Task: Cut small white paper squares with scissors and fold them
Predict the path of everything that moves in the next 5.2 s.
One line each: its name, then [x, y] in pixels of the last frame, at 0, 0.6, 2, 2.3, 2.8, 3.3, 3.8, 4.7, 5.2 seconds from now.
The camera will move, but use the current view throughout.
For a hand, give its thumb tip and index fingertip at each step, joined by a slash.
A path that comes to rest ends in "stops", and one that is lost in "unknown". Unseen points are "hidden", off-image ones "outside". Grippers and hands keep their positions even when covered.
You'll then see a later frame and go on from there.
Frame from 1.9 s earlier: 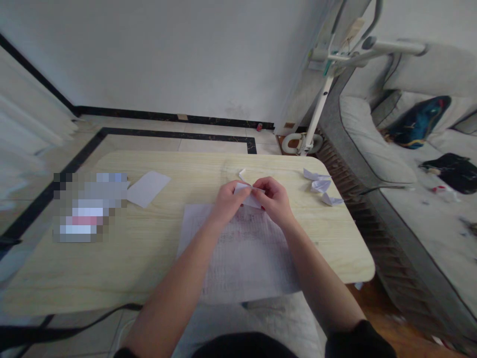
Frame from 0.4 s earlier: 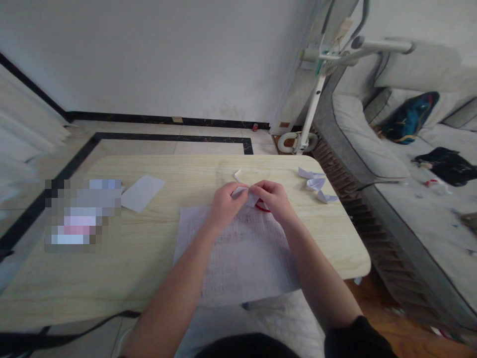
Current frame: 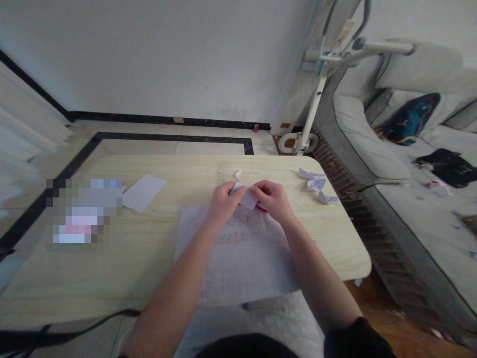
small folded white paper: [247, 197] [245, 199] [236, 191] [245, 182] [250, 179] [247, 179] [245, 183] [244, 186] [243, 190]
left hand: [247, 187]/[244, 197] [247, 187]/[244, 196] [242, 183]/[239, 186] [240, 180]/[242, 192] [242, 185]/[241, 197] [244, 182]/[240, 203] [241, 180]/[243, 199] [240, 180]/[240, 192] [238, 180]/[236, 189]
right hand: [252, 188]/[252, 194] [250, 191]/[252, 196] [243, 198]/[250, 208] [251, 190]/[256, 202] [256, 185]/[260, 196] [254, 187]/[259, 198] [252, 190]/[260, 201] [251, 194]/[261, 205] [249, 197]/[259, 207]

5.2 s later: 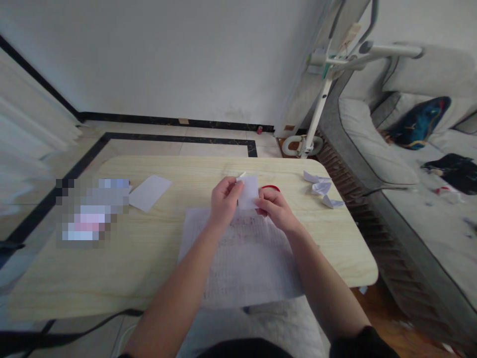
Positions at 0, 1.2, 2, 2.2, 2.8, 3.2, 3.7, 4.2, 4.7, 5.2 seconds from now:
small folded white paper: [248, 192] [254, 199] [255, 200] [255, 201] [251, 187] [244, 186] [244, 187] [230, 180] [227, 179] [225, 178]
red-handled scissors: [263, 197] [263, 197] [263, 197] [263, 197] [263, 197] [263, 197] [263, 197] [260, 198] [261, 200] [278, 191]
left hand: [243, 182]/[241, 191] [249, 186]/[249, 190] [252, 191]/[253, 192] [252, 191]/[253, 192] [253, 187]/[252, 190] [248, 186]/[247, 188] [250, 185]/[249, 189] [236, 179]/[236, 180] [235, 178]/[234, 179] [233, 177]/[233, 177]
right hand: [254, 199]/[264, 210] [258, 192]/[260, 197] [257, 193]/[260, 197] [257, 193]/[259, 197] [258, 187]/[259, 193] [255, 186]/[256, 185] [259, 192]/[260, 187] [264, 203]/[260, 196] [264, 203]/[264, 199] [278, 201]/[281, 186]

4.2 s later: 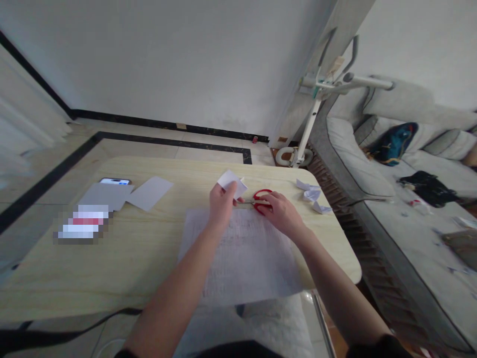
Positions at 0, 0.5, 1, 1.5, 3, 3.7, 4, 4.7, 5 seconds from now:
red-handled scissors: [258, 202] [258, 204] [273, 196] [261, 198] stops
left hand: [238, 182]/[237, 184] [237, 182]/[236, 183] [236, 181]/[235, 182] [242, 185]/[241, 182] [244, 186]/[244, 184] stops
right hand: [261, 207]/[258, 200] [261, 207]/[261, 203] [274, 205]/[277, 192] [262, 210]/[265, 194] [261, 205]/[263, 194] stops

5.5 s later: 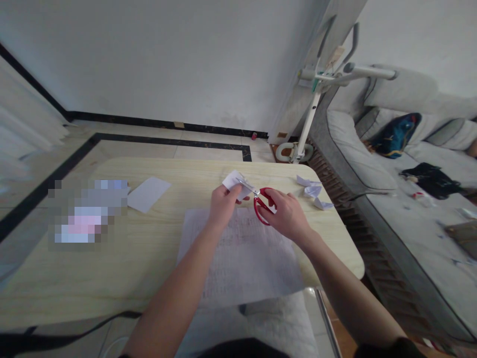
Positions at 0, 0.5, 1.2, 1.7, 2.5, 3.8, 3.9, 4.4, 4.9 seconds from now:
left hand: [243, 185]/[246, 185] [243, 184]/[246, 185] [244, 186]/[247, 187] [244, 185]/[247, 187] [245, 186]/[247, 187] [246, 187]/[248, 193] stops
right hand: [259, 204]/[260, 193] [260, 204]/[260, 194] [260, 205]/[260, 194] [260, 204]/[260, 195] [258, 205]/[259, 195] [258, 207]/[252, 206] stops

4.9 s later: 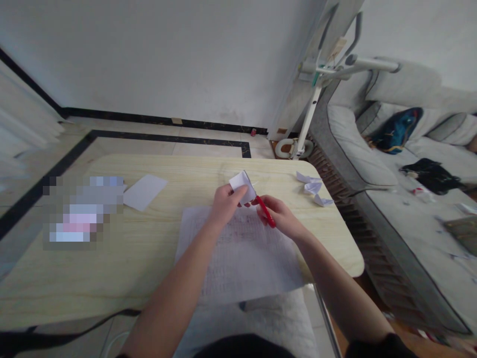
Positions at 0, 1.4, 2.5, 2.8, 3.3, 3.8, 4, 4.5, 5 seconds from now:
small folded white paper: [242, 186] [249, 193] [249, 198] [249, 197] [250, 199] [248, 199] [249, 199] [250, 201] [241, 192]
red-handled scissors: [259, 201] [263, 202] [263, 205] [263, 206] [263, 204] [261, 205] [261, 205] [261, 204] [282, 196]
left hand: [247, 186]/[249, 193] [255, 193]/[253, 202] [250, 188]/[248, 195] [251, 189]/[248, 196] [252, 190]/[249, 198] [252, 190]/[249, 198] [253, 191]/[251, 199] [255, 193]/[253, 200] [241, 183]/[240, 187]
right hand: [257, 205]/[251, 205] [262, 208]/[256, 205] [258, 212]/[255, 210] [257, 212]/[253, 210] [258, 212]/[252, 208] [255, 217]/[252, 212] [257, 216]/[251, 211] [259, 210]/[251, 211] [277, 200]/[270, 198]

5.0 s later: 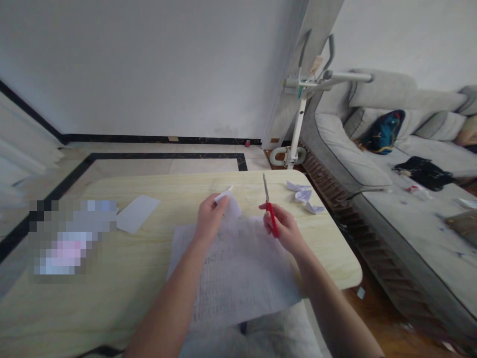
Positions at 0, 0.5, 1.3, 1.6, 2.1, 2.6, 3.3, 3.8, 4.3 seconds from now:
small folded white paper: [230, 207] [223, 201] [230, 206] [232, 206] [237, 209] [220, 195] [214, 192] [215, 191] hidden
red-handled scissors: [270, 208] [263, 222] [254, 207] [258, 207] [264, 204] [264, 227] [254, 238] stops
left hand: [229, 198]/[229, 201] [220, 194]/[218, 193] [230, 199]/[228, 197] [232, 200]/[231, 198] [237, 200]/[235, 204] [216, 192]/[217, 193] [211, 190]/[213, 191] [211, 189]/[211, 191] unknown
right hand: [265, 213]/[259, 211] [265, 228]/[265, 223] [242, 213]/[247, 209] [245, 211]/[250, 209] [250, 212]/[255, 209] [266, 235]/[266, 233] [253, 204]/[253, 201] [256, 189]/[257, 192] [251, 190]/[251, 192]

